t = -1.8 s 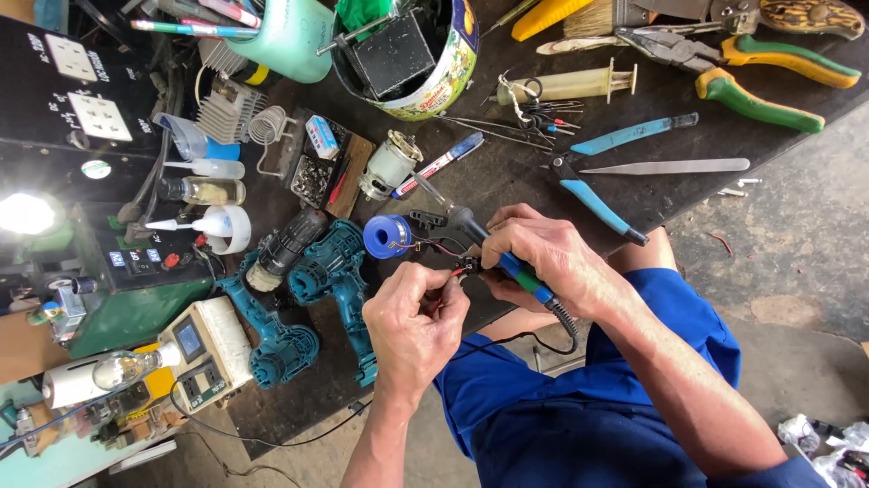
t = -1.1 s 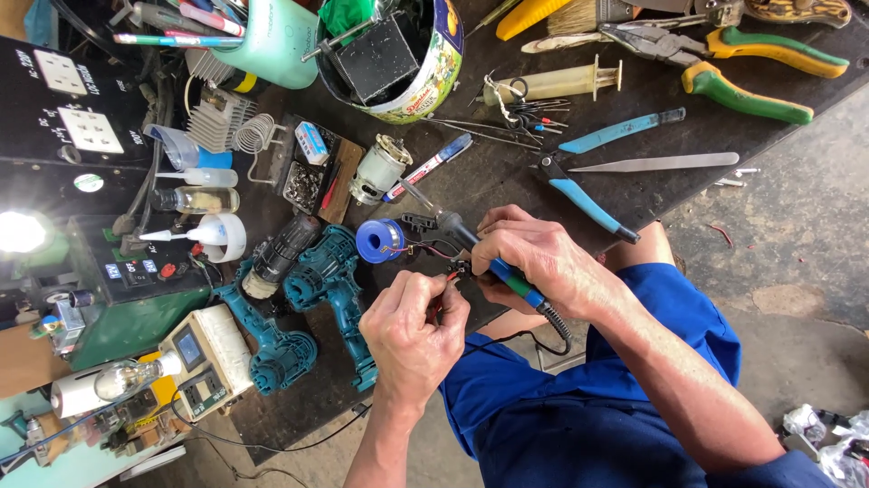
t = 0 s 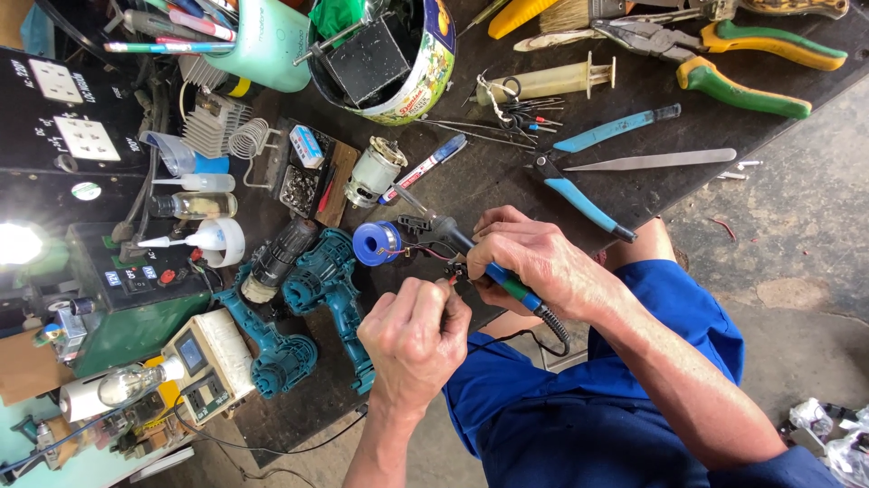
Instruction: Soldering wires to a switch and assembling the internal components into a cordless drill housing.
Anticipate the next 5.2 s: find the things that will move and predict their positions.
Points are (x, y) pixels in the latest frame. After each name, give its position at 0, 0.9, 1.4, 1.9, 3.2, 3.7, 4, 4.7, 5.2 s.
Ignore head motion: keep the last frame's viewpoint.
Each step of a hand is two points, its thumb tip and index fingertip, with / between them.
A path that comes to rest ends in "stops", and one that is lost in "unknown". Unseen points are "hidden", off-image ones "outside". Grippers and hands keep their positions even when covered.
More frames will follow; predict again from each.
left hand: (438, 283)/(436, 320) (441, 288)/(440, 296) (468, 294)/(463, 286) (458, 285)/(458, 291) (448, 286)/(446, 297) (448, 285)/(450, 296) (447, 285)/(450, 299) (450, 285)/(453, 303) (458, 281)/(454, 292)
right hand: (473, 271)/(483, 278) (479, 283)/(490, 289) (476, 275)/(496, 282) (496, 289)/(499, 292) (526, 264)/(497, 278) (489, 269)/(499, 279) stops

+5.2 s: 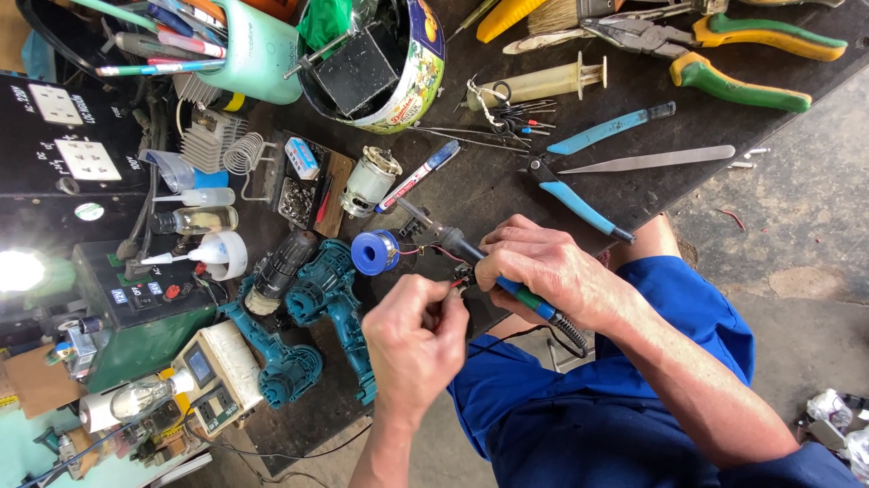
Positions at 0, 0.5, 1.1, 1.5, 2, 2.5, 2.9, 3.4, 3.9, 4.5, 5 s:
blue soldering iron: (494, 275) (497, 274) (498, 271) (497, 269) (500, 264) (501, 258) (558, 265) (476, 251) (458, 264) (459, 274) (460, 272)
drill switch wired to black battery holder: (462, 279) (459, 295) (452, 315) (456, 312) (462, 312) (461, 315) (449, 306) (444, 303) (432, 318) (442, 334) (448, 337)
blue solder spool: (375, 252) (375, 252) (375, 252) (375, 252) (375, 252) (375, 252) (375, 252) (375, 252) (371, 251) (398, 241) (420, 233)
left hand: (453, 291)/(450, 302) (452, 291)/(455, 296) (456, 289)/(458, 289) (450, 283)/(449, 282) (457, 272)/(454, 275) (452, 276)/(457, 259) (429, 270)/(431, 250) (422, 266)/(428, 247) (349, 275)/(355, 262) (387, 248)/(401, 246) (339, 272)/(349, 272)
right hand: (484, 276)/(492, 289) (486, 290)/(488, 288) (489, 285)/(485, 282) (488, 285)/(484, 281) (488, 283)/(485, 276) (492, 275)/(481, 261) (572, 299)/(537, 269) (456, 271)/(451, 244) (446, 272)/(436, 264) (448, 285)/(434, 267) (448, 283)/(436, 266)

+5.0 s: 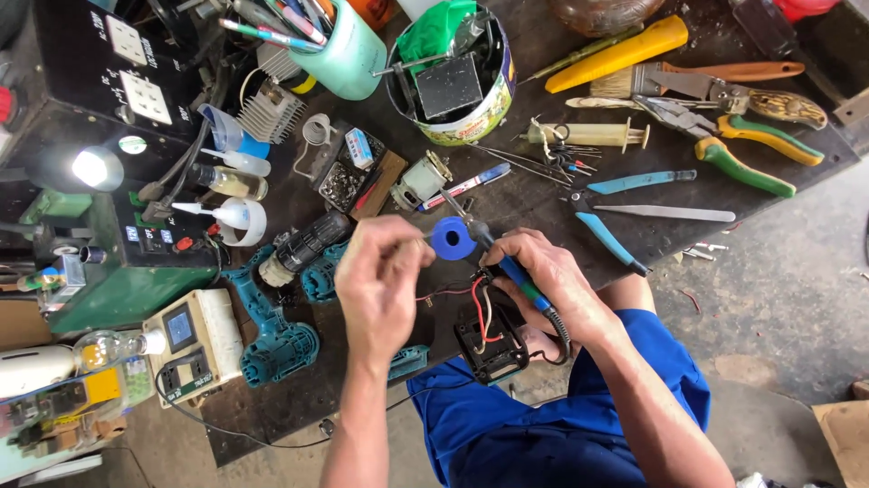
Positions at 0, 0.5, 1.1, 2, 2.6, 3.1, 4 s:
blue soldering iron: (511, 267) (516, 265) (520, 271) (617, 303) (623, 322) (616, 318) (615, 313)
drill switch wired to black battery holder: (487, 323) (490, 319) (499, 316) stops
left hand: (416, 239)/(427, 240) (458, 279)/(461, 271) (475, 287)/(462, 276) (473, 275)/(462, 265) stops
right hand: (496, 276)/(491, 257) (501, 281)/(500, 256) (521, 281)/(505, 264) (638, 313)/(607, 294) (594, 312)/(596, 304) (590, 308)/(592, 299) (585, 299)/(586, 295)

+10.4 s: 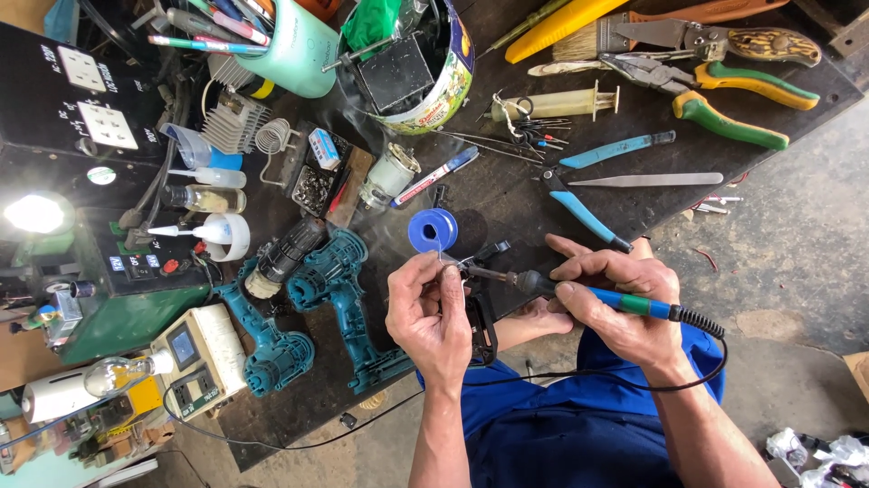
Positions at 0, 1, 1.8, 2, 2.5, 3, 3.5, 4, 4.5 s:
blue soldering iron: (591, 296) (591, 294) (601, 277) (580, 253) (559, 246) (566, 243) stops
right hand: (565, 286)/(563, 283) (564, 285)/(565, 282) (587, 274)/(581, 262) (569, 257)/(554, 238) (564, 274)/(551, 240) (575, 273)/(564, 242) (571, 271)/(565, 246) (565, 263)/(564, 247) (568, 262)/(564, 244)

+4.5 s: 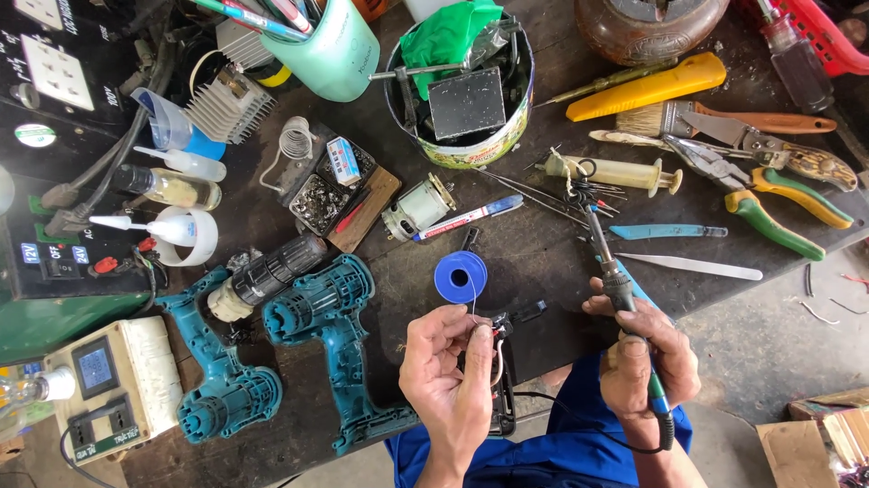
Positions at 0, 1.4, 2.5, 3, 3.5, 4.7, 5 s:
blue soldering iron: (631, 325) (635, 332) (645, 336) (576, 481) (271, 189) (305, 157) (305, 157)
left hand: (485, 331)/(467, 311) (485, 328)/(468, 311) (454, 379)/(442, 347) outside/(496, 465) outside (91, 402)/(103, 394) unknown
right hand: (634, 343)/(624, 320) (635, 346)/(626, 321) (632, 343)/(639, 317) (516, 417)/(519, 391) (215, 186)/(247, 191) (477, 275)/(473, 228) (529, 364)/(535, 339)

